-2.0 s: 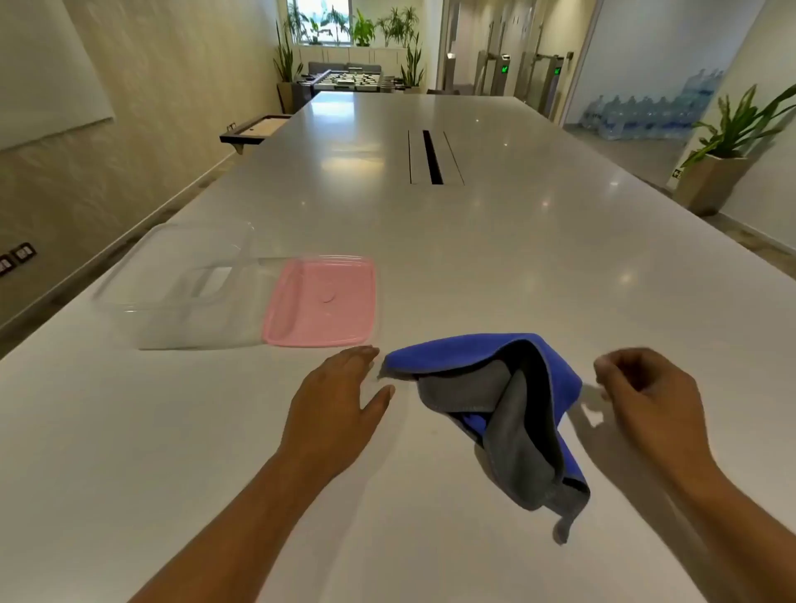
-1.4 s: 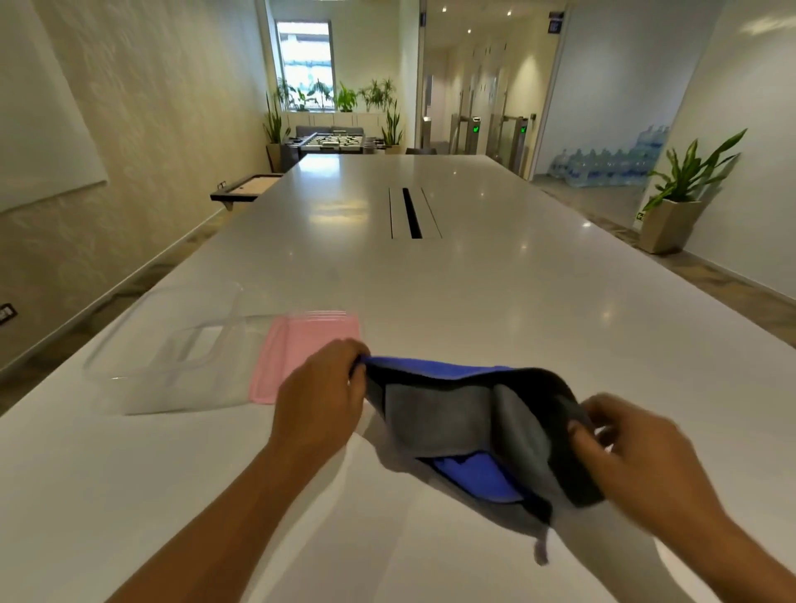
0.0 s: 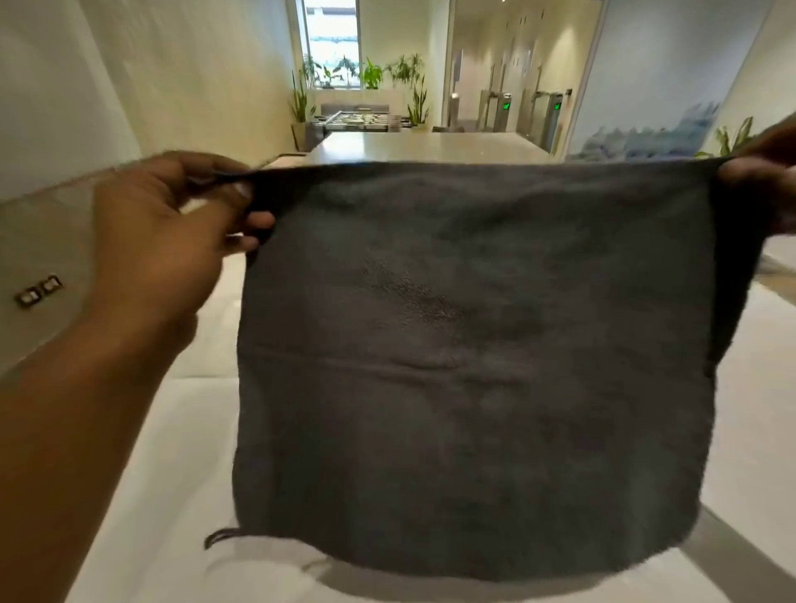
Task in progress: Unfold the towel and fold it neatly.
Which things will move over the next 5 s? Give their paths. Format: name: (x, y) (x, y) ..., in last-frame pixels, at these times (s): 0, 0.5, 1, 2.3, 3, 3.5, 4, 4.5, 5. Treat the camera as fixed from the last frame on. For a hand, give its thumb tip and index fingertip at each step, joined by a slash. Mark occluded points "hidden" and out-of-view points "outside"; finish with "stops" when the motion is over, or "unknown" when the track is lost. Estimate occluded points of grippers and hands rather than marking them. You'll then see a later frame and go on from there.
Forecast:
blue and gray towel: (483, 363) (459, 395) (454, 419) (454, 432) (481, 441) (508, 438) (528, 418) (433, 445) (431, 442)
left hand: (239, 179)/(247, 166) (302, 343)/(307, 330) (293, 449)/(311, 431) (420, 429)/(399, 376) (399, 453)/(365, 391) (350, 454)/(329, 405) (344, 455)/(344, 425) (352, 457)/(349, 425) (352, 458)/(349, 426)

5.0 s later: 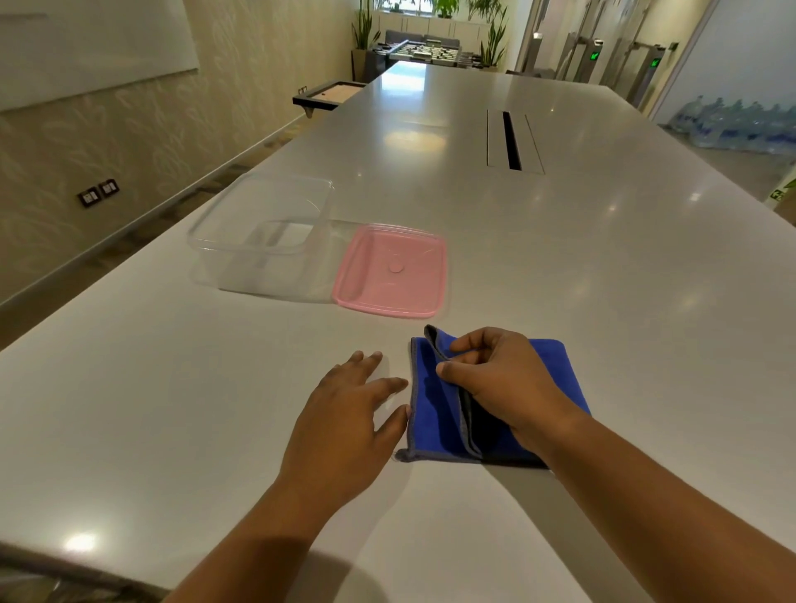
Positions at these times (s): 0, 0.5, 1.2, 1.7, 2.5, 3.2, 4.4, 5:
blue and gray towel: (491, 403) (497, 402) (503, 405) (486, 398) (501, 400) (454, 399) (448, 400) (455, 394)
left hand: (409, 402)/(406, 370) (409, 402)/(406, 371) (473, 350)/(472, 311) (479, 389)/(455, 330) (428, 389)/(423, 349) (409, 378)/(418, 363) (468, 430)/(447, 336) (468, 433)/(444, 333)
right hand: (439, 366)/(449, 350) (436, 379)/(433, 364) (513, 292)/(490, 270) (480, 377)/(495, 332) (553, 362)/(572, 339) (427, 363)/(439, 344) (437, 377)/(436, 330) (464, 360)/(478, 311)

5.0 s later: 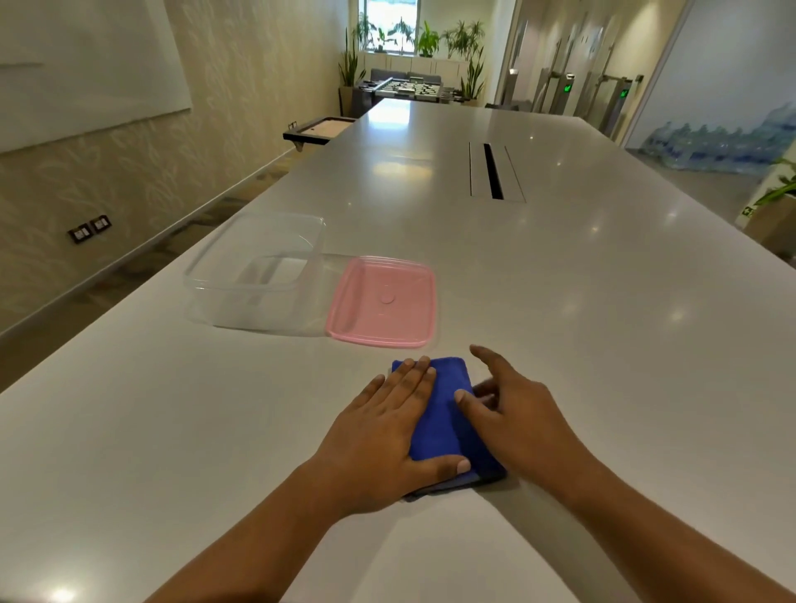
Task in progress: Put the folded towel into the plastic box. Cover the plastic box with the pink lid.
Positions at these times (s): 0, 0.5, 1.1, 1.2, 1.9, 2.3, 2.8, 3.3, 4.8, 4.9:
blue and gray towel: (448, 423) (399, 367) (253, 225) (255, 229) (273, 272) (280, 282) (268, 277) stops
pink plastic lid: (384, 301) (384, 301) (384, 301) (384, 301) (384, 301) (384, 301) (384, 301) (387, 298) (265, 231) (264, 238)
left hand: (462, 460)/(435, 362) (392, 360)/(345, 325) (238, 220)/(249, 206) (240, 227)/(258, 222) (264, 264)/(265, 257) (272, 296)/(286, 275) (256, 236)/(262, 213) (202, 264)/(193, 246) (212, 206)/(215, 218) (214, 216)/(220, 238)
right hand: (455, 388)/(467, 339) (424, 359)/(421, 309) (282, 223)/(277, 209) (278, 225)/(269, 212) (282, 286)/(298, 261) (286, 296)/(296, 277) (298, 203)/(302, 205) (320, 297)/(345, 293) (309, 231)/(316, 234) (308, 239)/(315, 241)

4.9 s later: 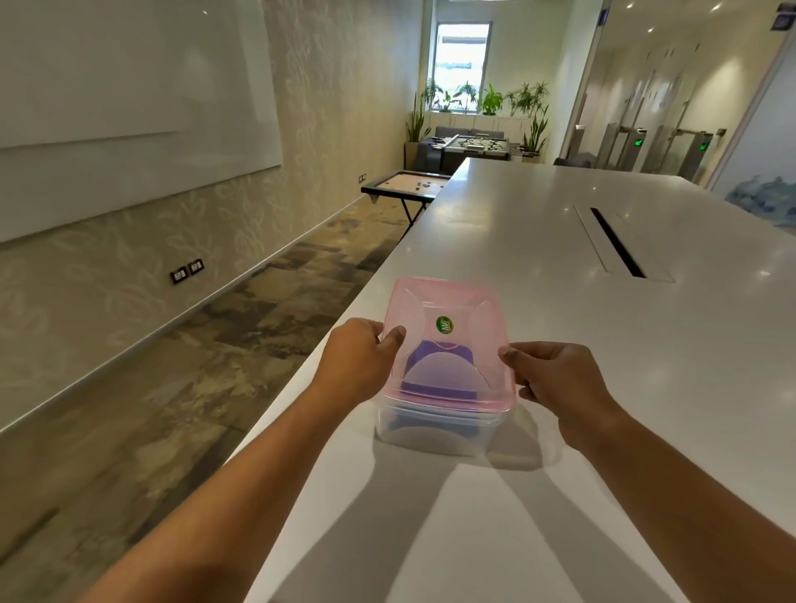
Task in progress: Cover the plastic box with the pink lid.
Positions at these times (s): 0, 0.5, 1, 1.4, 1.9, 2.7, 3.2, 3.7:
pink plastic lid: (446, 343) (440, 355) (442, 360) stops
left hand: (402, 320)/(395, 338) (394, 333)/(390, 353) (408, 286)/(387, 315) (401, 293)/(400, 324) (400, 296)/(401, 323) (393, 342)/(375, 351) (384, 344)/(373, 348) (388, 355)/(370, 356)
right hand: (502, 349)/(502, 347) (498, 364)/(496, 361) (483, 302)/(484, 324) (471, 297)/(472, 319) (476, 296)/(481, 315) (484, 365)/(489, 397) (481, 365)/(492, 384) (501, 374)/(487, 405)

